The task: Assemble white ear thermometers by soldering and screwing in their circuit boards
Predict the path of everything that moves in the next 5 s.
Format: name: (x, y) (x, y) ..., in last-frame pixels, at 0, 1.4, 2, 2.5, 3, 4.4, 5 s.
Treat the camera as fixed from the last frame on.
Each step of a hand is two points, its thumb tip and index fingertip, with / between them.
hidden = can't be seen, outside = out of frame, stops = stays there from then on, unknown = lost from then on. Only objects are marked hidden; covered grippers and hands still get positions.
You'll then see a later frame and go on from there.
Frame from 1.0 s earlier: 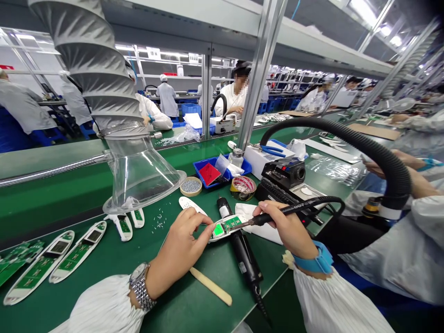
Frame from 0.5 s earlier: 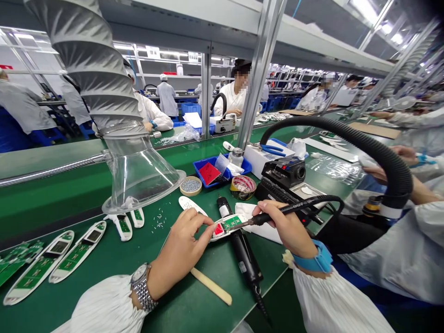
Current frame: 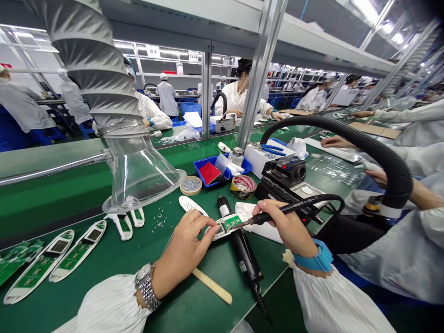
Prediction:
white thermometer body with circuit board: (226, 227) (226, 227) (215, 225) (159, 254) (165, 257) hidden hidden
white oval thermometer cover: (191, 206) (191, 206) (191, 206) (191, 206) (193, 209) hidden (382, 276)
black soldering iron: (269, 216) (307, 175) stops
thin solder wire: hidden (171, 263) (137, 261) stops
left hand: (214, 225)/(216, 228) (164, 273)/(173, 256) (185, 281)/(193, 275) (171, 256)/(178, 242) (172, 264)/(180, 249) unknown
right hand: (260, 201)/(256, 217) (316, 187)/(304, 186) (220, 238)/(218, 220) (172, 266)/(174, 240) (189, 203)/(186, 195) unknown

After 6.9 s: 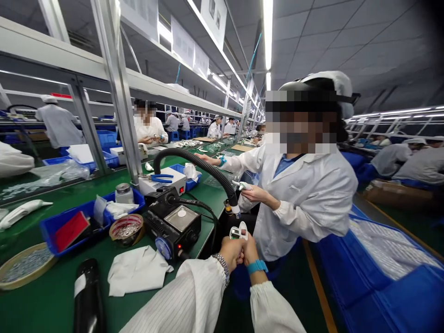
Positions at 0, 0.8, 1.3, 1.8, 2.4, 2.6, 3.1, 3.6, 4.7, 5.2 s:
white thermometer body with circuit board: (237, 236) outside hidden outside hidden hidden hidden hidden hidden hidden
black electric screwdriver: (89, 301) (89, 301) (89, 301) (89, 301) (89, 301) (89, 301) (89, 301) (89, 301) outside hidden
left hand: (248, 235)/(249, 240) outside unknown

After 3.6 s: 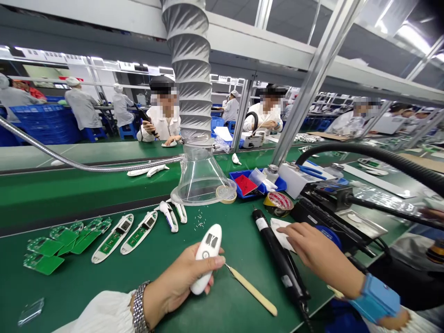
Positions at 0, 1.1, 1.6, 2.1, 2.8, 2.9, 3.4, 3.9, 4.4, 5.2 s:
white thermometer body with circuit board: (205, 261) (190, 250) (192, 253) (192, 257) (194, 259) (195, 259) (195, 260) (198, 263) (198, 265) (196, 261)
black electric screwdriver: (280, 257) (279, 236) (291, 258) (294, 274) (292, 277) (293, 277) (294, 280) (302, 267) (307, 277) (303, 288)
left hand: (226, 256)/(221, 251) (199, 238)/(203, 238) (208, 247)/(205, 244) (211, 254)/(205, 247) (211, 257)/(209, 251) (211, 258)/(209, 252) (212, 258)/(210, 252) (214, 276)/(214, 262) (215, 276)/(214, 264) (213, 256)/(210, 258)
right hand: (290, 238)/(277, 233) (257, 226)/(264, 219) (290, 251)/(286, 236) (299, 272)/(290, 252) (302, 276)/(290, 254) (301, 276)/(293, 254) (307, 284)/(296, 258) (317, 256)/(299, 241) (321, 265)/(301, 247) (321, 277)/(303, 255)

